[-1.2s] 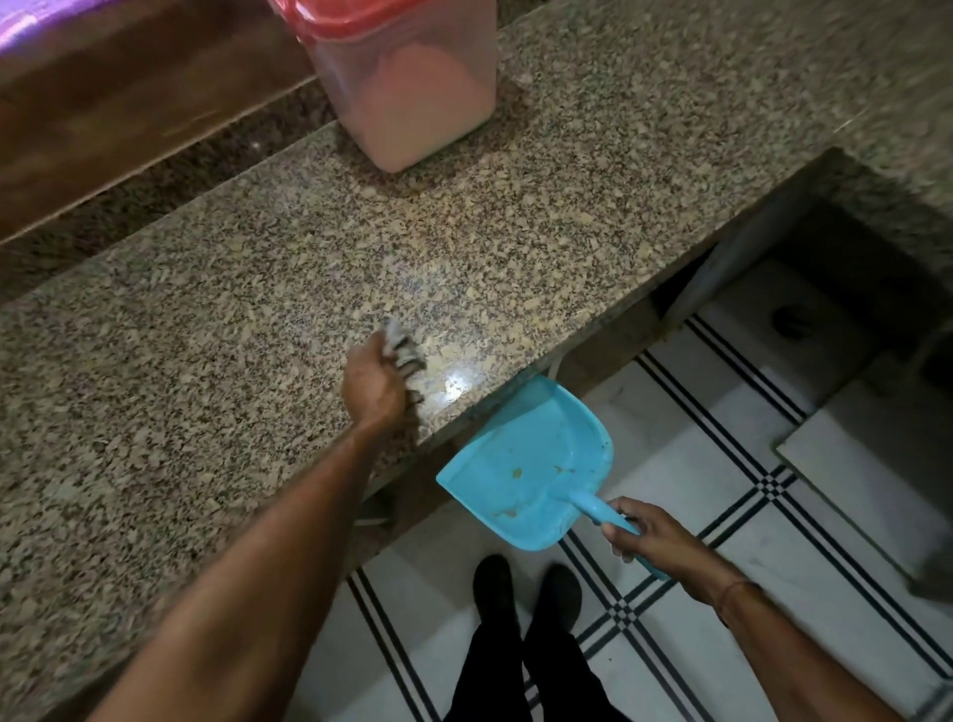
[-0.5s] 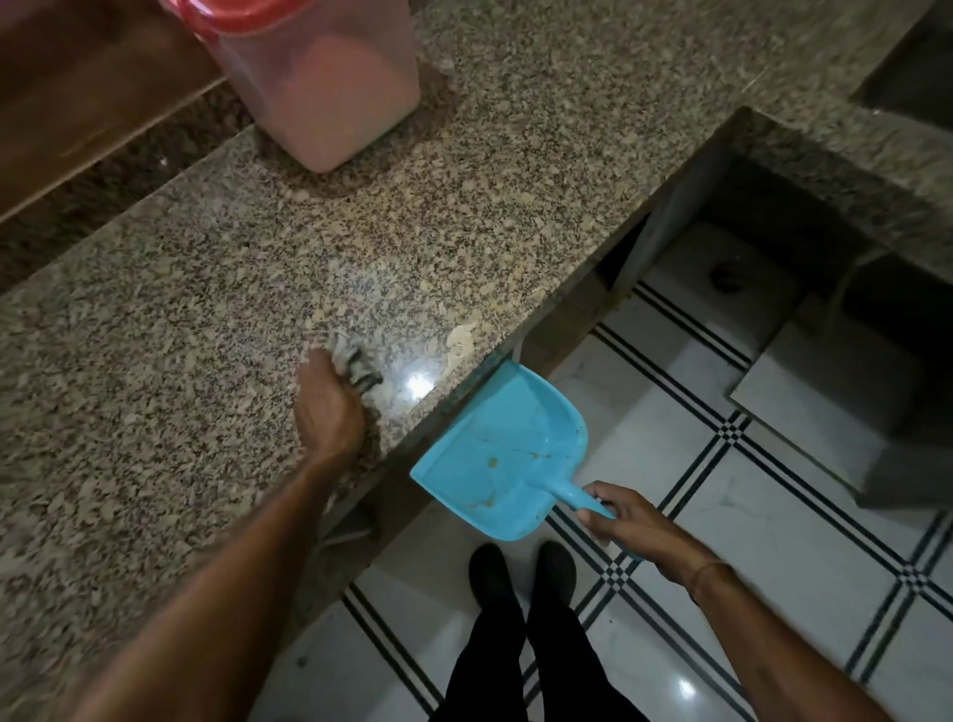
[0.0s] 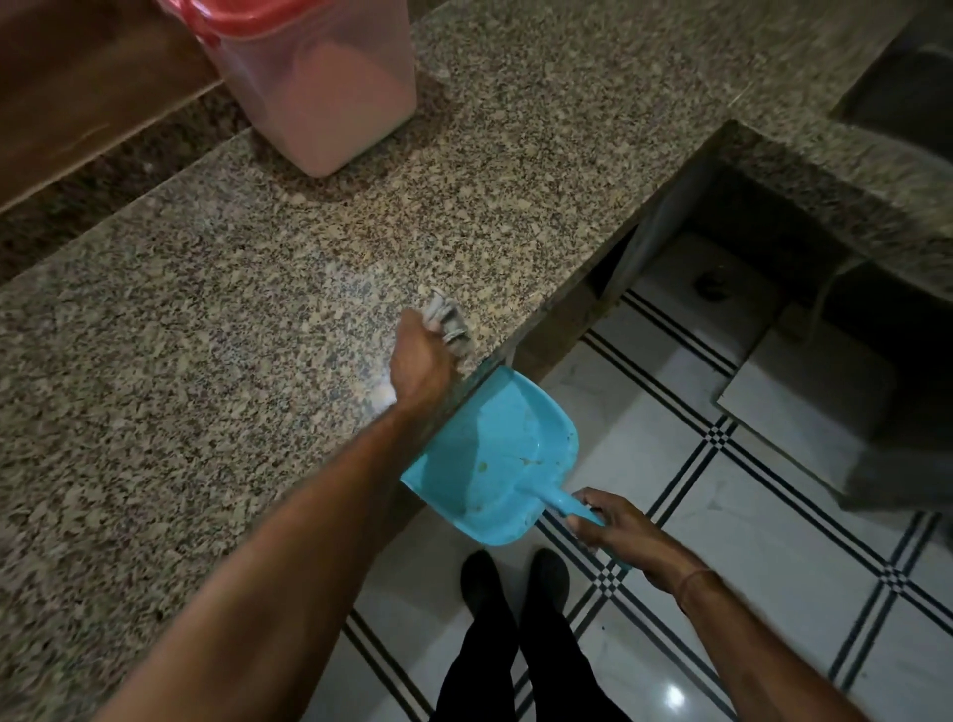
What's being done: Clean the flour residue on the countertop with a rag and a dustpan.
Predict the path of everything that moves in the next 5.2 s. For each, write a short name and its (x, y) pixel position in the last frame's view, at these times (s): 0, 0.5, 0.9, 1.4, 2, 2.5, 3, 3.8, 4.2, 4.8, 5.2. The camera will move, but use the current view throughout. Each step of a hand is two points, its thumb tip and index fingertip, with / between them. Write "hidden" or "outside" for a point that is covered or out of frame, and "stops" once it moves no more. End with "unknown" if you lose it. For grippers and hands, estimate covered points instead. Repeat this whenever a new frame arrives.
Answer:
blue plastic dustpan: (499, 459) (544, 422) (607, 413) (611, 396) (607, 388) (614, 391) (617, 380) (626, 392) (639, 391) (607, 415) (596, 459)
grey patterned rag: (445, 325) (494, 327) (485, 346) (460, 337) (485, 309) (505, 333) (464, 339) (504, 345) (516, 377) (504, 314) (520, 358)
left hand: (429, 326)/(432, 329) (487, 321)/(486, 320) (481, 342)/(468, 350) (458, 338)/(448, 341) (477, 296)/(480, 309) (496, 324)/(487, 322) (463, 352)/(450, 344) (494, 327)/(484, 324) (506, 411)/(497, 374) (502, 322)/(489, 323) (505, 366)/(500, 351)
right hand: (565, 517)/(566, 519) (572, 482)/(568, 480) (584, 473)/(585, 471) (590, 475)/(590, 477) (592, 470)/(592, 472) (591, 467)/(589, 467) (589, 457)/(587, 459) (593, 461)/(590, 460) (593, 462)/(590, 462) (587, 474)/(582, 471) (582, 487)/(576, 483)

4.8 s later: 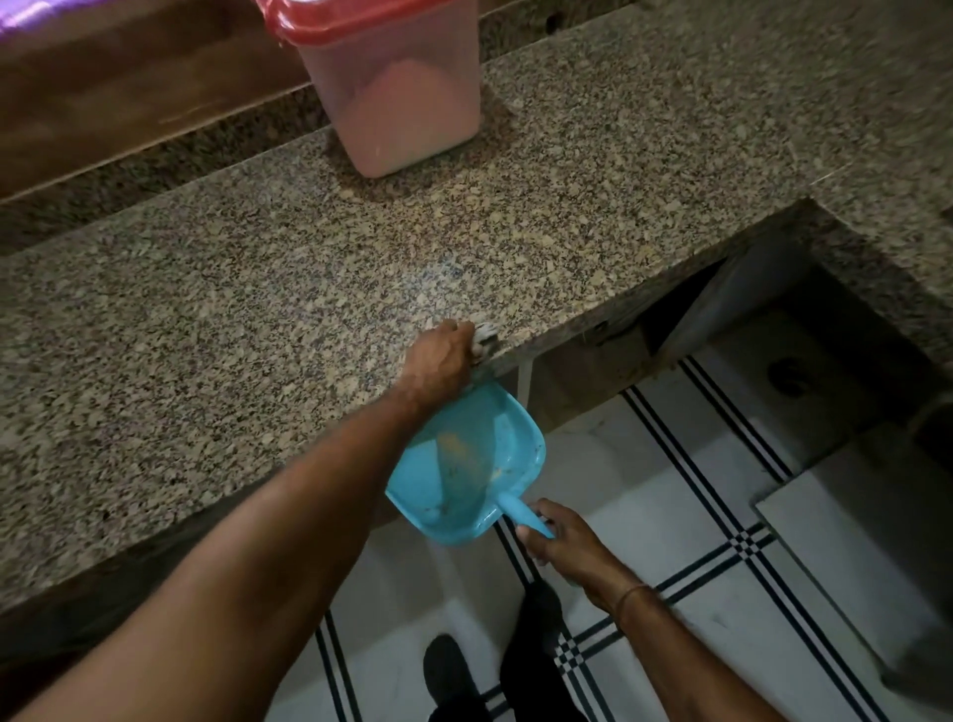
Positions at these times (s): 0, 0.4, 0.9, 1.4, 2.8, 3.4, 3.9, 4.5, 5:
blue plastic dustpan: (469, 464) (466, 476) (342, 572) outside outside outside stops
grey patterned rag: (482, 342) (482, 389) (251, 556) outside outside outside outside outside outside
left hand: (478, 349)/(465, 347) (464, 393)/(466, 377) (239, 567)/(239, 567) outside outside outside outside outside outside
right hand: (519, 527)/(517, 522) (507, 539)/(504, 532) (384, 651)/(391, 641) outside outside outside outside outside outside

